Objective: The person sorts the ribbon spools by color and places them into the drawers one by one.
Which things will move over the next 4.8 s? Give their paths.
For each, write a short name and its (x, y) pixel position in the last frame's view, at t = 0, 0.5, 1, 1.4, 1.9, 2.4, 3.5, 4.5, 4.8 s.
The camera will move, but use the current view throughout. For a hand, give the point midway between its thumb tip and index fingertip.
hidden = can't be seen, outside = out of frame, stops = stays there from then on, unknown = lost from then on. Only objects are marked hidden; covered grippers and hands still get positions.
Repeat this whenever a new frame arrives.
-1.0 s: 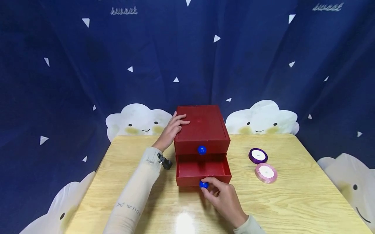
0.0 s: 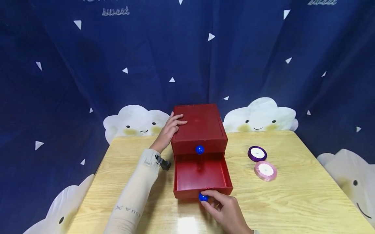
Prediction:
right hand: (203, 199) (203, 204) (204, 207) (204, 207) (206, 206) (216, 208) (249, 194) (257, 180) (259, 178)

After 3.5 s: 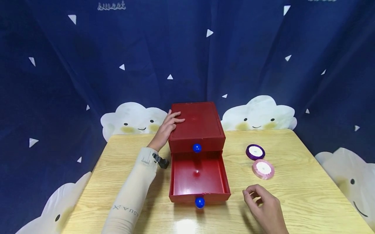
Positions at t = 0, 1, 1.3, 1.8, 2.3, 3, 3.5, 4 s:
right hand: (246, 192) (254, 179) (256, 176) (259, 171) (260, 168) (258, 167) (256, 168) (255, 170)

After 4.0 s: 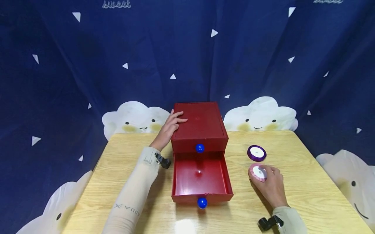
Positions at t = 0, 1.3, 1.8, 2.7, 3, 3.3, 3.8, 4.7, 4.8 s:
pink ribbon spool: (259, 172) (254, 165) (251, 163) (237, 160) (228, 162) (219, 163) (209, 167) (200, 168) (201, 169)
right hand: (256, 171) (254, 169) (250, 167) (236, 166) (228, 168) (220, 170) (209, 173) (201, 174) (201, 175)

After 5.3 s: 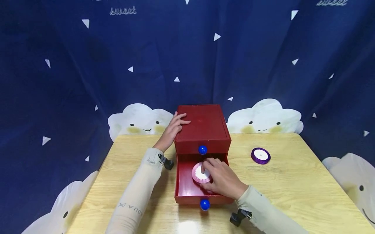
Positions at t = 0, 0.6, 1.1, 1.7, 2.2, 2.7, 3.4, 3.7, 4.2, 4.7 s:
right hand: (203, 179) (203, 178) (201, 177) (201, 176) (201, 176) (202, 175) (213, 185) (214, 202) (208, 211) (205, 208)

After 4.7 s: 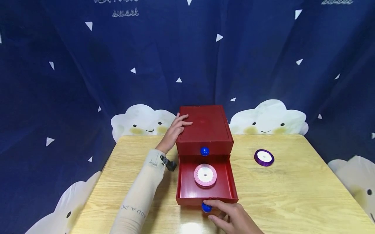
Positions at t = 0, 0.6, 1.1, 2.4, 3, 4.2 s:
red drawer with blue knob: (207, 202) (207, 203) (207, 201) (208, 191) (206, 184) (205, 174)
right hand: (207, 211) (205, 210) (204, 207) (207, 196) (205, 188) (204, 178)

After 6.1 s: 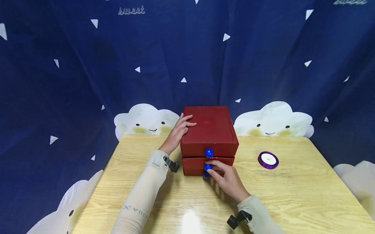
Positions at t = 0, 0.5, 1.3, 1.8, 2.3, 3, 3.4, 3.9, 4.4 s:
right hand: (208, 167) (208, 166) (209, 166) (210, 166) (213, 169) (210, 174) (209, 175) stops

